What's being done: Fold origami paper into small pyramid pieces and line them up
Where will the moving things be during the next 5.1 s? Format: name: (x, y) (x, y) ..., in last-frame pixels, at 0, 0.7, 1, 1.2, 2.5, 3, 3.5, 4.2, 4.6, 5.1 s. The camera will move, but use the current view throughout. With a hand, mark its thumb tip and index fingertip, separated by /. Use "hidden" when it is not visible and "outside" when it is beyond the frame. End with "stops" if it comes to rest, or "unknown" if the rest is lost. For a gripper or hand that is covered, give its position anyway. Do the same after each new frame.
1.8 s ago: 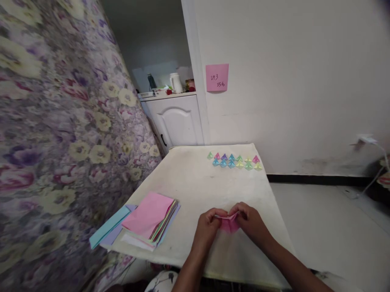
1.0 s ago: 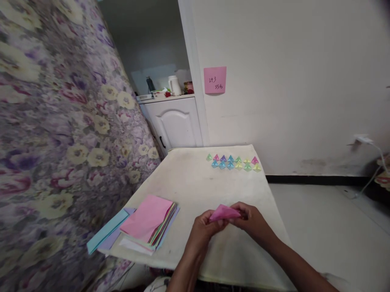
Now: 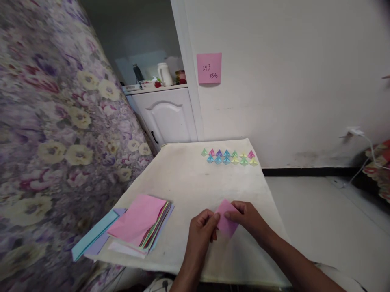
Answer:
pink folded origami paper: (227, 218) (229, 214) (227, 214) (229, 214) (237, 201) (235, 203) (239, 199) (238, 200) (239, 205) (238, 207)
left hand: (219, 214)/(218, 227) (222, 213)/(225, 219) (231, 220)/(232, 227) (232, 220)/(230, 227) unknown
right hand: (227, 214)/(228, 218) (230, 210)/(231, 214) (229, 212)/(229, 216) (229, 214)/(230, 219) (238, 198)/(235, 202) (236, 202)/(237, 207) (238, 201)/(237, 204) (241, 194)/(245, 199) (239, 196)/(246, 200) (246, 185)/(245, 190)

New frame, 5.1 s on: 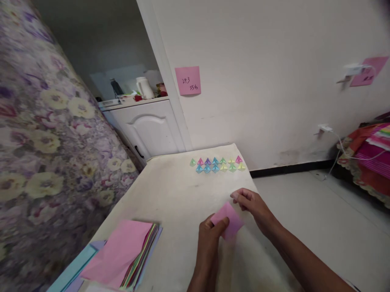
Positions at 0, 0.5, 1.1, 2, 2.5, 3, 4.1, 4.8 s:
pink folded origami paper: (228, 221) (226, 219) (226, 217) (223, 214) (220, 213) (224, 212) (226, 215) (225, 217)
left hand: (229, 218)/(230, 223) (229, 218)/(230, 222) (230, 220)/(231, 226) (227, 218)/(228, 226) (224, 219)/(227, 223) (229, 219)/(232, 225) (224, 218)/(231, 230) (222, 219)/(230, 232)
right hand: (233, 196)/(234, 201) (227, 212)/(230, 215) (227, 208)/(229, 213) (231, 211)/(231, 208) (230, 216)/(228, 216) (229, 216)/(226, 210) (227, 214)/(230, 219) (234, 221)/(226, 223)

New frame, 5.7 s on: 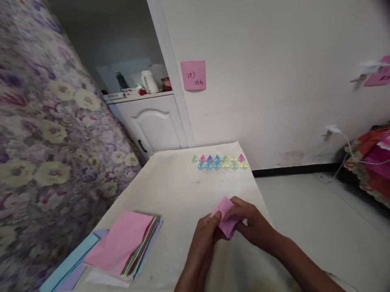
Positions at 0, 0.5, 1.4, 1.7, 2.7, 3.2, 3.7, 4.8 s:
pink folded origami paper: (227, 216) (227, 215) (227, 213) (227, 213) (229, 211) (228, 212) (225, 210) (219, 211)
left hand: (221, 211)/(227, 223) (223, 214)/(226, 225) (225, 215)/(225, 224) (225, 215)/(225, 223) (226, 214)/(224, 218) (230, 218)/(231, 220) (229, 217)/(229, 217) (221, 213)/(220, 219)
right hand: (236, 222)/(225, 223) (230, 219)/(231, 214) (229, 213)/(228, 205) (229, 214)/(229, 208) (231, 213)/(234, 207) (230, 213)/(233, 207) (229, 213)/(230, 203) (232, 212)/(230, 207)

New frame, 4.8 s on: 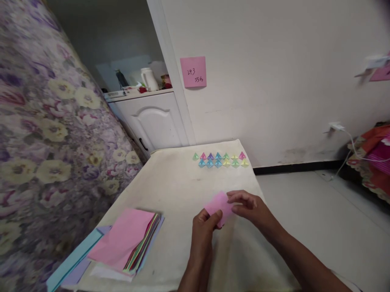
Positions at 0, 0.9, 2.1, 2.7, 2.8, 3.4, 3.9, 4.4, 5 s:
pink folded origami paper: (219, 208) (220, 210) (222, 215) (225, 220) (226, 220) (230, 222) (227, 214) (225, 210) (227, 208)
left hand: (221, 210)/(221, 216) (223, 211)/(224, 210) (225, 213)/(225, 219) (220, 210)/(222, 222) (220, 209)/(222, 224) (225, 213)/(226, 223) (226, 213)/(224, 219) (223, 211)/(224, 216) (224, 214)/(228, 207)
right hand: (233, 209)/(231, 203) (226, 211)/(222, 206) (231, 214)/(230, 216) (231, 213)/(230, 218) (231, 213)/(231, 217) (232, 214)/(234, 219) (229, 213)/(232, 215) (231, 208)/(229, 207) (234, 202)/(227, 205)

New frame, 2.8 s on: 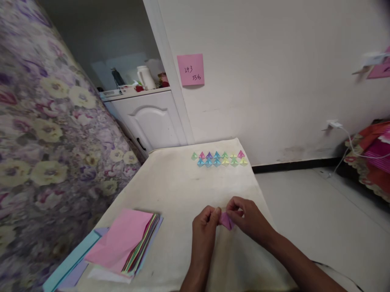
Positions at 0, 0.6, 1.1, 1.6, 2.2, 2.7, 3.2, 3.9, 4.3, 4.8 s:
pink folded origami paper: (225, 220) (229, 221) (226, 213) (224, 209) (226, 208) (222, 210) (223, 207) (219, 207) (220, 207) (223, 210)
left hand: (219, 209)/(221, 223) (224, 213)/(225, 223) (225, 212)/(223, 219) (222, 211)/(223, 216) (223, 214)/(228, 206) (222, 210)/(220, 213) (220, 210)/(214, 202) (222, 210)/(223, 211) (220, 210)/(223, 209) (224, 212)/(227, 213)
right hand: (230, 212)/(230, 217) (231, 213)/(233, 218) (228, 212)/(231, 214) (230, 208)/(228, 207) (233, 202)/(226, 205) (230, 203)/(226, 205) (224, 217)/(224, 210) (221, 217)/(226, 211) (238, 202)/(235, 197) (236, 211)/(229, 208)

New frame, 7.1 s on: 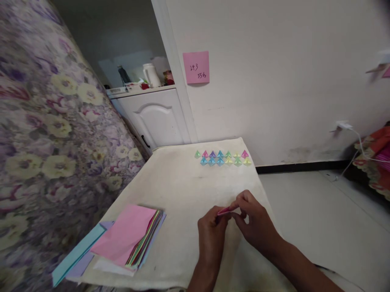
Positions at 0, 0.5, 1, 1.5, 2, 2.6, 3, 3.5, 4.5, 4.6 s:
pink folded origami paper: (227, 210) (230, 207) (232, 203) (231, 202) (232, 204) (233, 209) (235, 211) (228, 206) (231, 208) (231, 208)
left hand: (229, 214)/(232, 215) (229, 213)/(231, 206) (227, 208)/(232, 204) (229, 209)/(233, 206) (231, 210)/(230, 210) (233, 211)/(235, 213) (237, 213)/(237, 217) (232, 212)/(233, 223) (235, 217)/(236, 224) (235, 217)/(236, 225)
right hand: (238, 214)/(230, 212) (233, 212)/(229, 214) (231, 210)/(230, 213) (233, 208)/(234, 214) (234, 206)/(235, 189) (234, 203)/(235, 209) (235, 202)/(236, 208) (232, 205)/(237, 212) (231, 205)/(231, 208) (232, 205)/(233, 208)

